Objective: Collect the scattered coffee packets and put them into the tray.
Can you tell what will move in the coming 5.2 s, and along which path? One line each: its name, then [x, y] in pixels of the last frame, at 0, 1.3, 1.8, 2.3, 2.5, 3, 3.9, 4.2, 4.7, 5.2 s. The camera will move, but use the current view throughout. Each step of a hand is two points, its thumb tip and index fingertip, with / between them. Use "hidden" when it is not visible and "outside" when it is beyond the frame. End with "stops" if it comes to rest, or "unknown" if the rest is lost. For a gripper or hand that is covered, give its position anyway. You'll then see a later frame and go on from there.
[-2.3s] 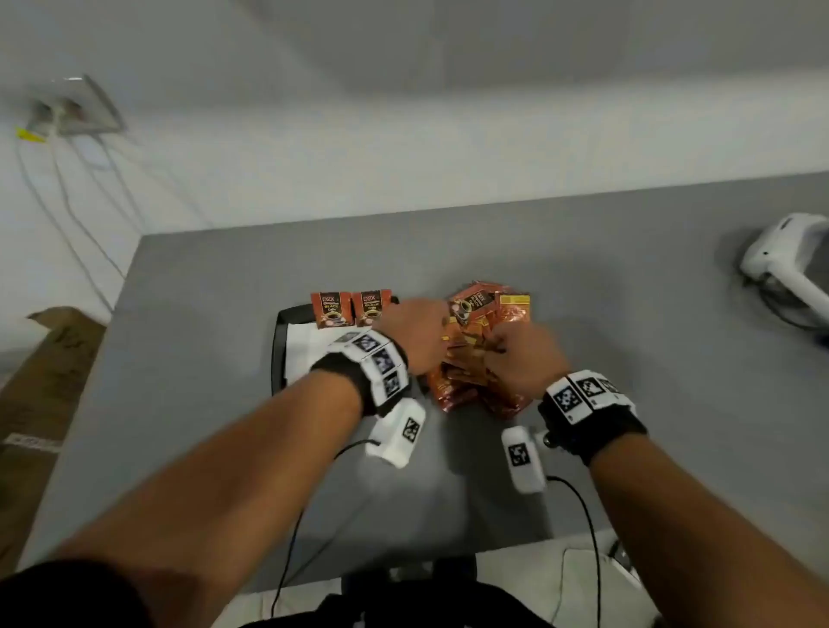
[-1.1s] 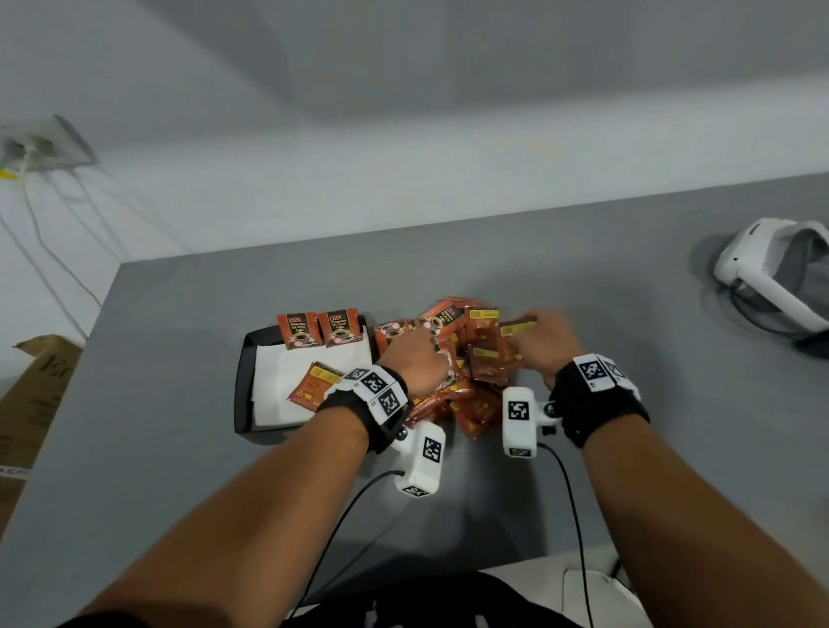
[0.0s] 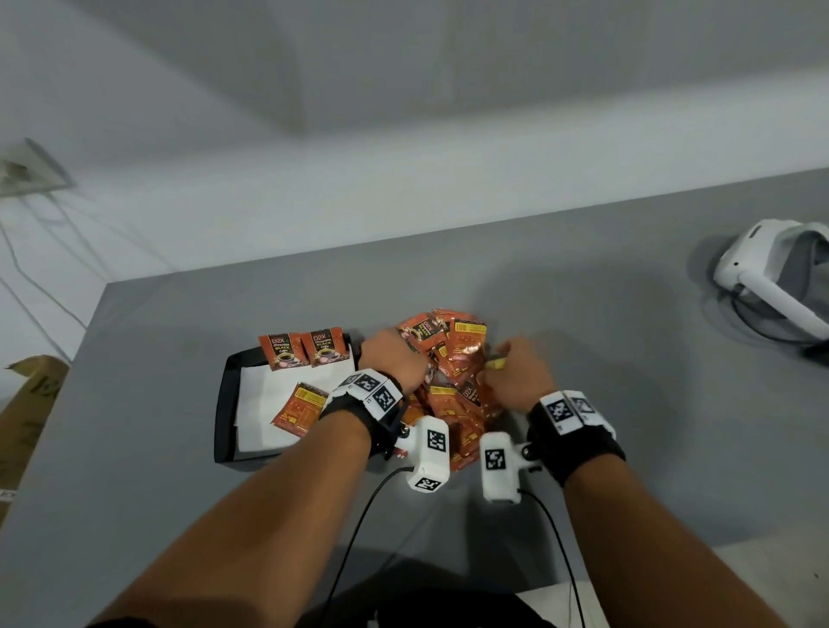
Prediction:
bunch of orange coffee packets: [496, 363] [497, 328] [477, 320] [476, 305] [471, 315] [463, 324] [493, 377] [487, 394] [495, 382] [334, 336]
bunch of orange coffee packets: hidden hidden hidden hidden hidden hidden [435, 334] [433, 382] [441, 375] [269, 368]
left hand: [413, 360]/[412, 367] [450, 368]/[443, 358] [423, 370]/[419, 383] [439, 371]/[429, 366] [432, 362]/[428, 354] [425, 353]/[420, 353] [436, 339]/[430, 323] [424, 376]/[411, 389] [434, 379]/[436, 355] [256, 379]/[265, 363]
right hand: [485, 374]/[498, 358] [484, 344]/[483, 347] [469, 337]/[477, 336] [470, 325]/[472, 326] [469, 330]/[475, 336] [454, 344]/[460, 345] [498, 401]/[501, 405] [488, 417]/[501, 384] [490, 399]/[493, 400] [335, 354]/[334, 326]

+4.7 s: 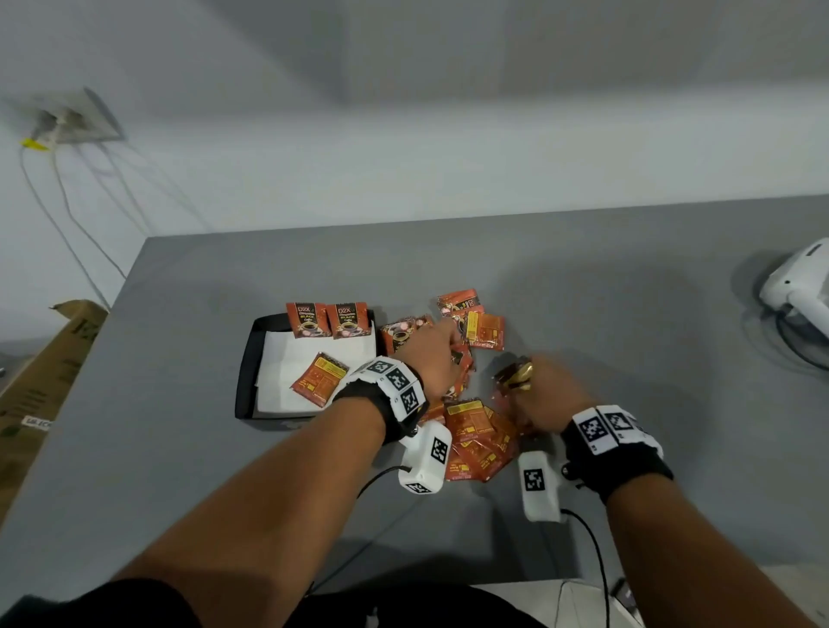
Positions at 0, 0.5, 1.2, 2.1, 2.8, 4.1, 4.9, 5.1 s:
bunch of orange coffee packets: [514, 375] [345, 311] [276, 386] [296, 383] [284, 398] hidden [296, 400] [296, 400]
bunch of orange coffee packets: [461, 361] [296, 334] hidden hidden hidden hidden hidden hidden
bunch of orange coffee packets: hidden hidden hidden hidden hidden [437, 365] [477, 322] [478, 327]
left hand: [454, 364]/[458, 341] [282, 343]/[292, 329] [290, 408]/[292, 386] [301, 395]/[302, 395] [303, 428]/[309, 389] [411, 339]/[415, 323] [445, 376]/[442, 389] [437, 397]/[431, 405]
right hand: [507, 391]/[510, 393] [361, 328]/[362, 300] [313, 393]/[308, 367] [318, 359]/[311, 356] [318, 424]/[313, 376] [441, 381]/[441, 376] [463, 339]/[480, 323] [478, 341]/[491, 324]

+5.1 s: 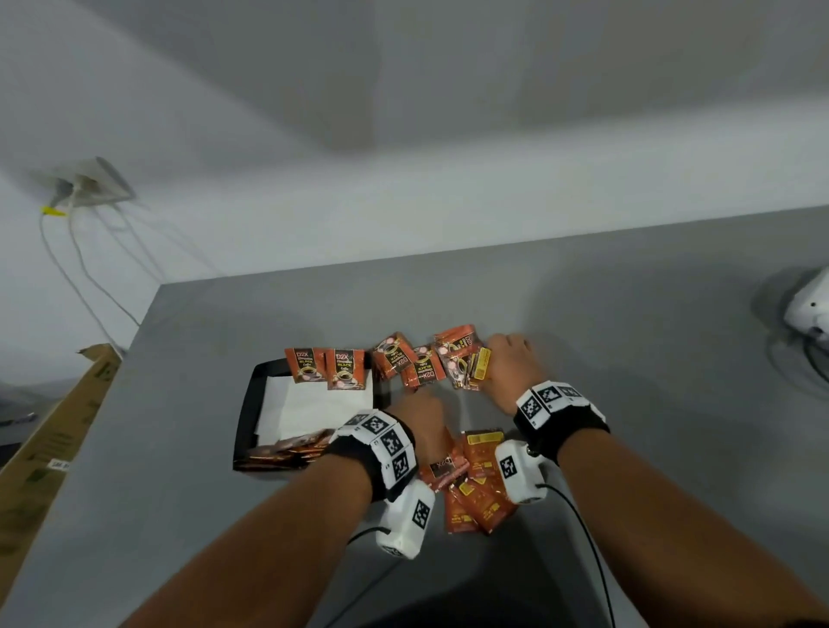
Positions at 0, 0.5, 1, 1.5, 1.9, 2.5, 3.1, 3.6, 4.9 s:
bunch of orange coffee packets: [478, 364] [488, 436] [494, 433] [493, 471] [497, 466] [483, 483] [472, 436] [326, 391] [316, 434]
bunch of orange coffee packets: [444, 467] [441, 450] [454, 454] [448, 452] [449, 454] [457, 454] [417, 422] [283, 416] hidden
left hand: [434, 443]/[429, 452] [420, 421]/[432, 411] [440, 441]/[436, 450] [431, 431]/[443, 404] [431, 429]/[435, 420] [437, 462]/[437, 428] [424, 388]/[427, 411] [265, 414]/[270, 408] [301, 447]/[319, 415]
right hand: [478, 378]/[492, 360] [478, 469]/[488, 432] [473, 466]/[489, 438] [480, 506]/[495, 461] [482, 505]/[492, 471] [458, 512]/[486, 475] [461, 451]/[452, 453] [338, 401]/[328, 384] [322, 428]/[322, 409]

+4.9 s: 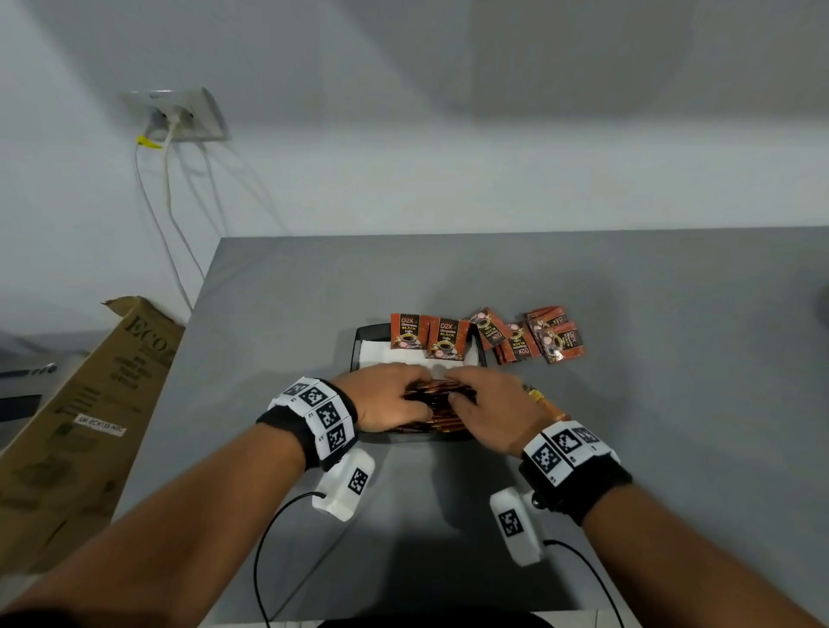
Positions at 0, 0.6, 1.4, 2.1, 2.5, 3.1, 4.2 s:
bunch of orange coffee packets: hidden [539, 420] [599, 440] [602, 420] [563, 333] [580, 333] [557, 331]
bunch of orange coffee packets: hidden hidden [556, 422] [567, 435] [570, 422] [546, 368] [558, 374]
left hand: [430, 411]/[433, 381] [461, 389]/[446, 361] [538, 424]/[538, 375] [558, 441]/[555, 399] [560, 415]/[547, 387] [554, 357]/[532, 345] [548, 390]/[551, 373]
right hand: [450, 393]/[440, 375] [530, 368]/[522, 346] [608, 441]/[604, 421] [591, 433]/[605, 410] [559, 360]/[558, 319] [574, 355]/[583, 333] [561, 347]/[549, 310]

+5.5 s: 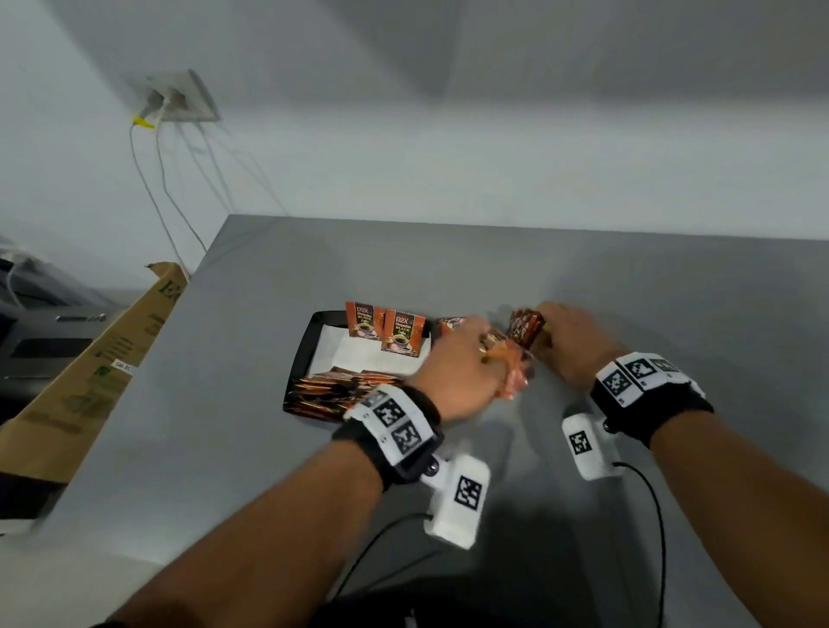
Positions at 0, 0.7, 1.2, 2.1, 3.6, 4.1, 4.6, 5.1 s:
orange coffee packet with dark label: [365, 320] [365, 320] [365, 320] [365, 320] hidden [373, 322] [351, 333] [345, 338]
orange coffee packet with dark label: [403, 333] [403, 333] [403, 333] [403, 333] [403, 333] [403, 333] [395, 332] [382, 337]
bunch of orange coffee packets: [525, 328] [359, 365] [354, 368] hidden hidden hidden hidden hidden
orange coffee packet with dark label: [449, 326] [449, 326] [449, 326] hidden [408, 305] hidden hidden hidden
orange coffee packet with dark label: hidden [509, 328] [509, 328] [515, 330] [467, 350] [450, 315] [390, 323] hidden
left hand: [500, 363]/[500, 344] [347, 377]/[351, 352] [353, 402]/[356, 360] [466, 334]/[464, 327] [400, 307]/[405, 302] [358, 316]/[364, 321] [348, 334]/[350, 327] [338, 340]/[339, 333]
right hand: [527, 349]/[537, 328] [348, 370]/[374, 359] [350, 371]/[381, 353] [522, 338]/[515, 321] [468, 365]/[485, 325] [459, 318]/[459, 318] [411, 333]/[399, 317] [381, 340]/[369, 319]

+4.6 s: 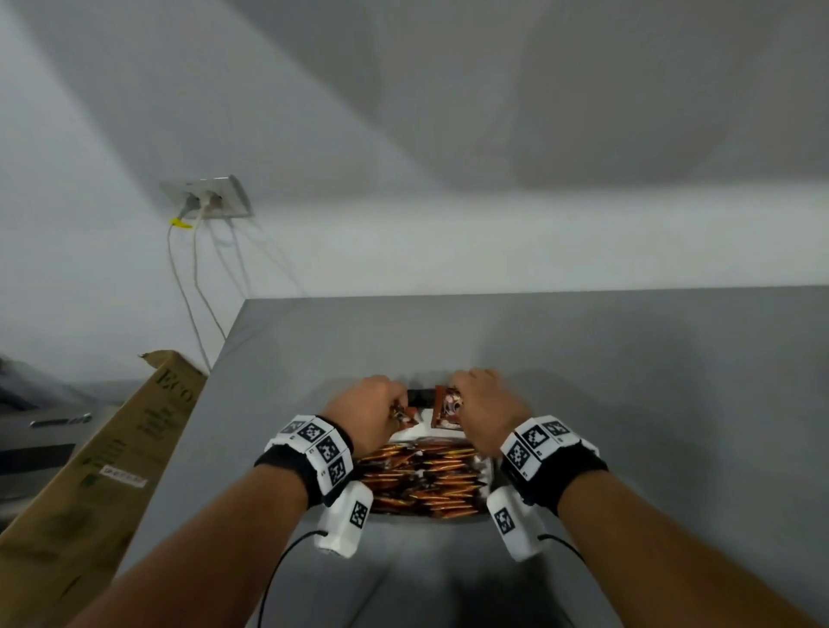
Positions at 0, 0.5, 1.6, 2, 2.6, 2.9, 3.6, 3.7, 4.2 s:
left hand: [405, 416]/[406, 409] [396, 424]/[398, 417] [406, 534]/[423, 425] [418, 512]/[421, 415] [420, 491]/[414, 419] [429, 488]/[428, 424] [415, 470]/[409, 419] [416, 468]/[412, 421] [445, 445]/[409, 430]
right hand: [467, 409]/[452, 393] [440, 419]/[424, 399] [403, 511]/[417, 436] [410, 483]/[424, 426] [418, 465]/[429, 419] [434, 453]/[437, 442] [443, 430]/[427, 416] stops

